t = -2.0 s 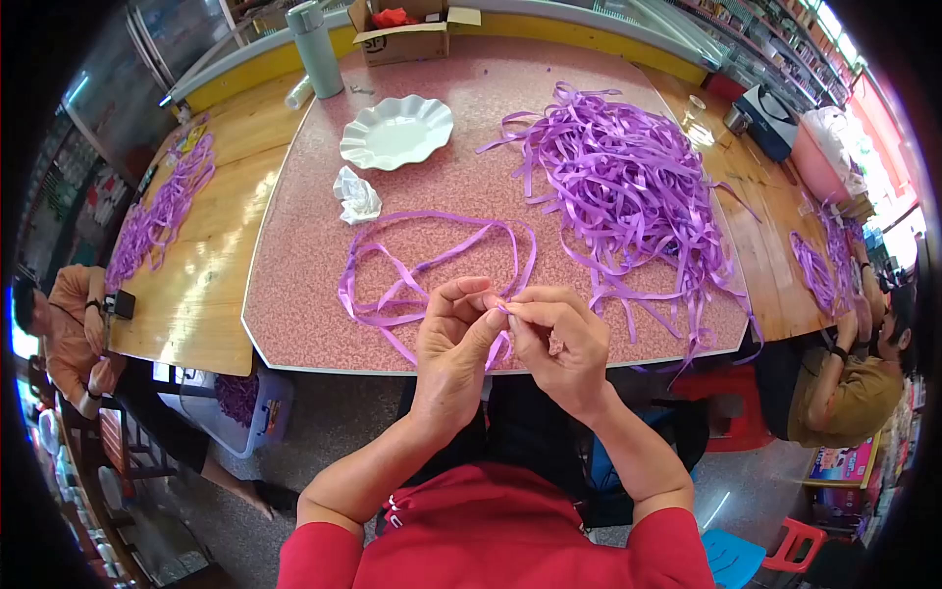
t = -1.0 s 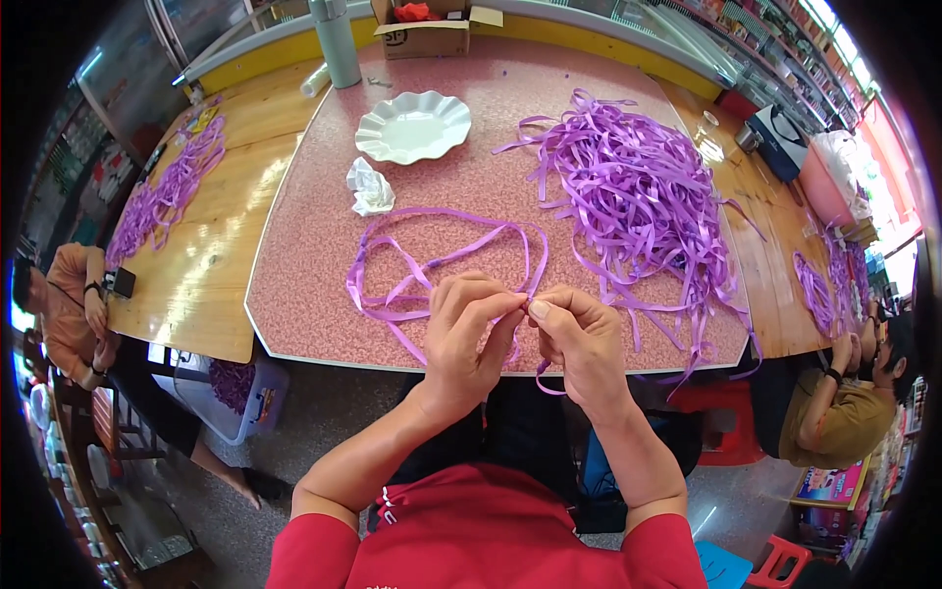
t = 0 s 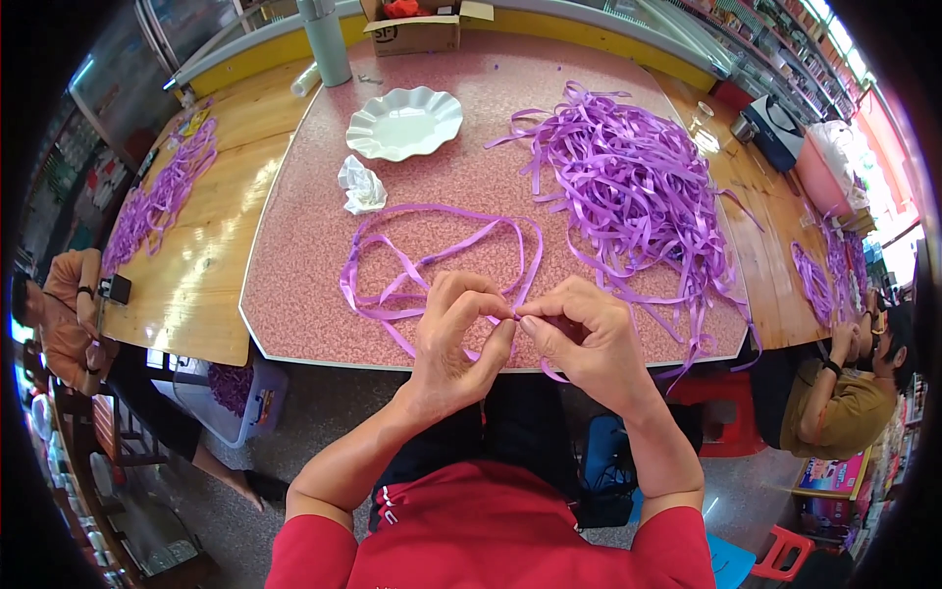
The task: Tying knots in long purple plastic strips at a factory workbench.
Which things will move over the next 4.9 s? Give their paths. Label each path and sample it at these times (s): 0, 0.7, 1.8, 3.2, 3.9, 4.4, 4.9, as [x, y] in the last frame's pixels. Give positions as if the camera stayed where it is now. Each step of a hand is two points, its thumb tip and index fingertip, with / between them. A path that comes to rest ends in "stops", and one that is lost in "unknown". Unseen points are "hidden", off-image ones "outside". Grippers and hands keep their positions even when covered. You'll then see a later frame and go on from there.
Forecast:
long purple plastic strip: [517, 317] [519, 338] [538, 347] [562, 308] [601, 345] [594, 339] [584, 336]
left hand: [502, 322]/[500, 312] [505, 350]/[508, 333] [523, 365]/[537, 331] [308, 258]/[322, 254] [621, 352]/[638, 340] [609, 345]/[622, 344] [608, 347]/[618, 343]
right hand: [528, 325]/[523, 309] [540, 335]/[538, 328] [553, 354]/[535, 348] [674, 336]/[672, 329] [633, 374]/[640, 352] [624, 365]/[639, 339] [622, 366]/[639, 354]

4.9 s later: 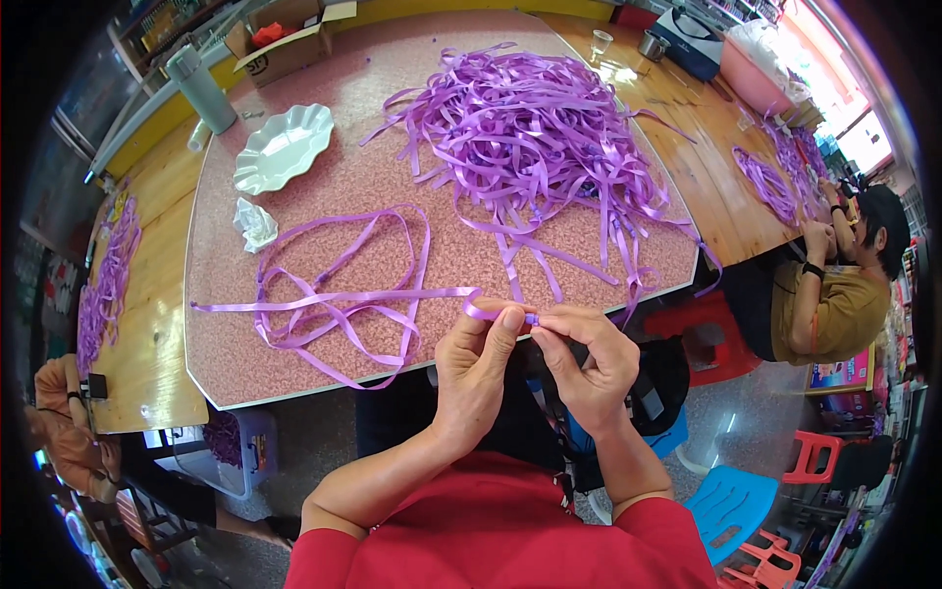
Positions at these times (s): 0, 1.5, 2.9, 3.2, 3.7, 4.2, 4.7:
long purple plastic strip: [483, 312] [475, 312] [479, 310] [485, 311] [464, 272] [400, 282] [423, 312]
left hand: [513, 317]/[527, 310] [508, 314]/[515, 304] [506, 311]/[520, 314] [508, 309]/[529, 313] [355, 256]/[397, 233] [206, 285]/[226, 260] [438, 324]/[450, 314]
right hand: [537, 333]/[550, 317] [532, 321]/[546, 317] [514, 339]/[518, 308] [529, 335]/[533, 316] [702, 311]/[692, 293] [722, 265]/[712, 254] [430, 321]/[420, 299]

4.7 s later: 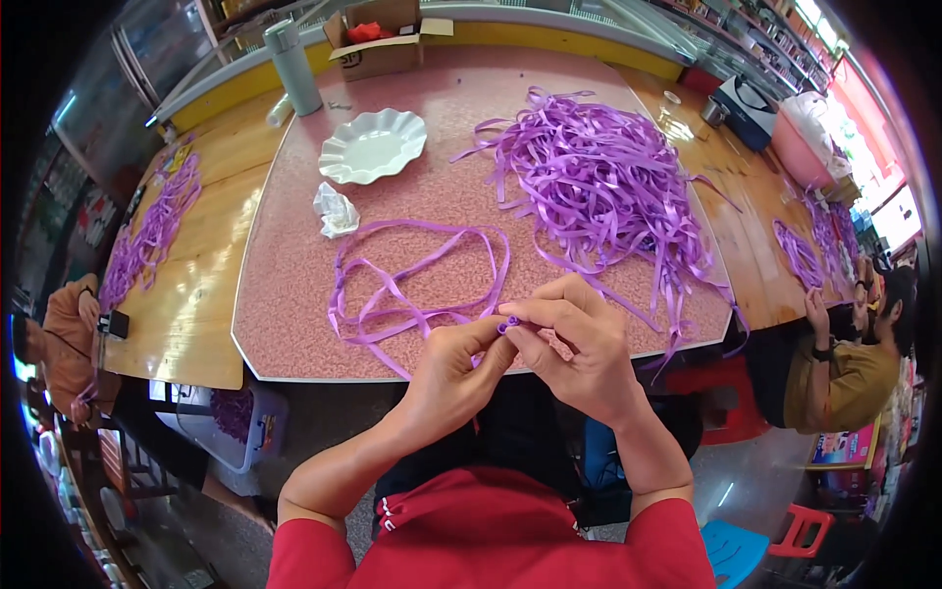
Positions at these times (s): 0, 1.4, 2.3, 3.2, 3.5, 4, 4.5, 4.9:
left hand: [516, 337]/[525, 331] [515, 323]/[512, 313] [516, 329]/[513, 316] [513, 328]/[506, 317] [517, 320]/[515, 315] [512, 337]/[513, 328] [489, 311]/[507, 333] [497, 326]/[502, 323]
right hand: [516, 332]/[515, 311] [541, 320]/[537, 304] [536, 327]/[534, 312] [531, 321]/[525, 305] [539, 324]/[535, 310] [524, 345]/[523, 330] [514, 339]/[517, 319] [519, 327]/[514, 307]

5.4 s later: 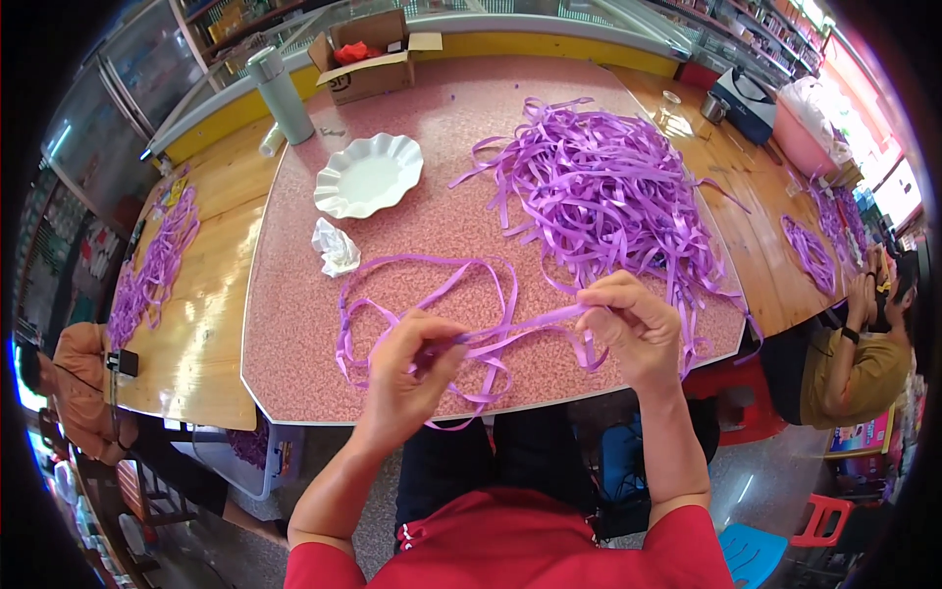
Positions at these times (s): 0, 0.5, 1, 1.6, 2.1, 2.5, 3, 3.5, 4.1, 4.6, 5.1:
long purple plastic strip: [515, 327] [417, 346] [398, 347] [398, 347] hidden hidden hidden hidden hidden hidden hidden
long purple plastic strip: hidden [578, 292] [656, 199] [604, 319] [609, 336] [565, 344] [526, 344] [504, 350] [520, 353] [516, 343] [519, 352]
left hand: [461, 351]/[459, 334] [379, 332]/[386, 299] [559, 340]/[570, 298] [536, 364]/[541, 359] [503, 362]/[502, 366] [543, 344]/[542, 348] [504, 353]/[505, 356] [489, 319]/[500, 345] [511, 363]/[506, 362] [514, 366]/[507, 360] [519, 377]/[514, 369]
right hand: [590, 314]/[583, 298] [581, 283]/[580, 273] [760, 169]/[741, 160] [711, 261]/[699, 253] [752, 226]/[750, 219] [562, 338]/[557, 316] [548, 329]/[543, 306] [524, 351]/[525, 345] [541, 353]/[531, 336] [534, 358]/[528, 351] [528, 356]/[519, 358]

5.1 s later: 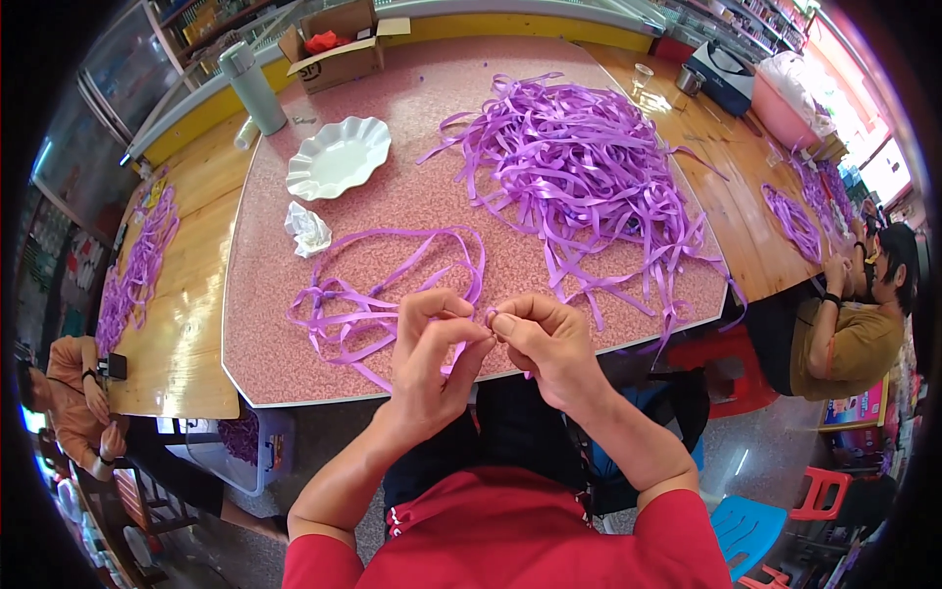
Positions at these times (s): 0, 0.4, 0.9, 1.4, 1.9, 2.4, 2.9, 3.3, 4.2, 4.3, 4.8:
long purple plastic strip: [489, 317] [492, 343] [485, 325] [497, 324] [501, 326] [499, 322] [498, 323] [500, 326] [505, 340] [501, 352] [532, 355]
left hand: [490, 342]/[483, 333] [474, 313]/[493, 321] [478, 328]/[480, 316] [491, 330]/[481, 319] [495, 338]/[490, 324] [485, 331]/[484, 316] [492, 333]/[489, 322] [492, 332]/[486, 324] [503, 349]/[496, 345] [494, 359]/[488, 365] [514, 357]/[516, 359]
right hand: [498, 321]/[489, 323] [500, 336]/[503, 332] [500, 331]/[502, 324] [509, 328]/[507, 332] [516, 332]/[508, 327] [512, 331]/[508, 318] [511, 333]/[509, 322] [510, 336]/[508, 321] [518, 343]/[514, 335] [519, 349]/[519, 341] [553, 358]/[558, 351]

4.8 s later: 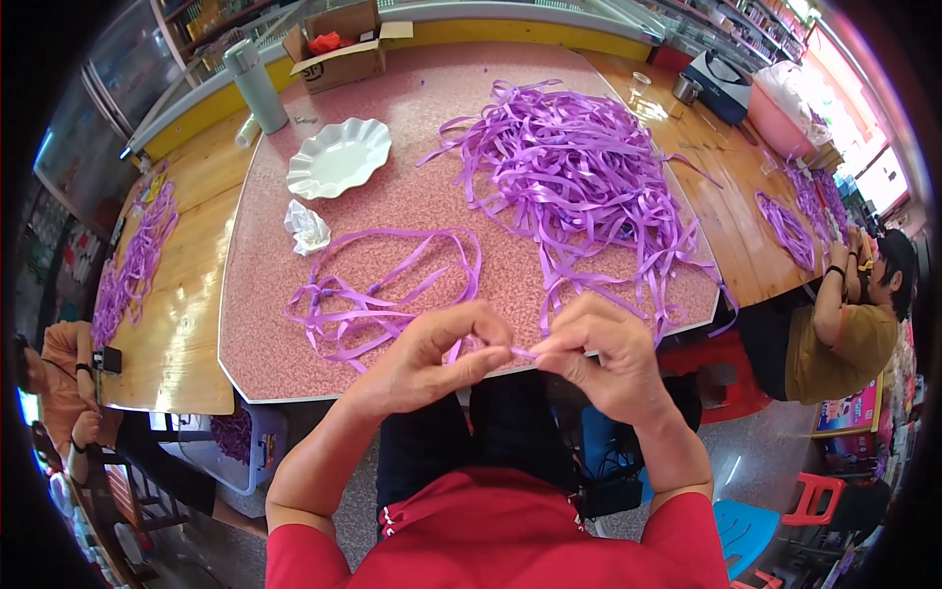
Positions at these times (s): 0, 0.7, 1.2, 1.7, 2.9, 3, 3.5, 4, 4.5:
long purple plastic strip: [523, 353] [584, 294] [502, 340] [452, 338] [472, 341] [474, 336] [475, 331] [470, 326] [465, 331]
left hand: [505, 354]/[507, 357] [420, 341]/[427, 344] [425, 344]/[423, 344] [435, 342]/[439, 340] [463, 350]/[461, 340] [459, 350]/[455, 340] [465, 352]/[465, 339] [449, 330]/[453, 331] [455, 333]/[457, 322]
right hand: [543, 356]/[548, 348] [758, 222]/[748, 212] [534, 289]/[532, 238] [465, 339]/[455, 328] [485, 339]/[482, 331] [490, 330]/[487, 321] [485, 326]/[480, 332] [479, 331]/[477, 327] [484, 336]/[473, 322]

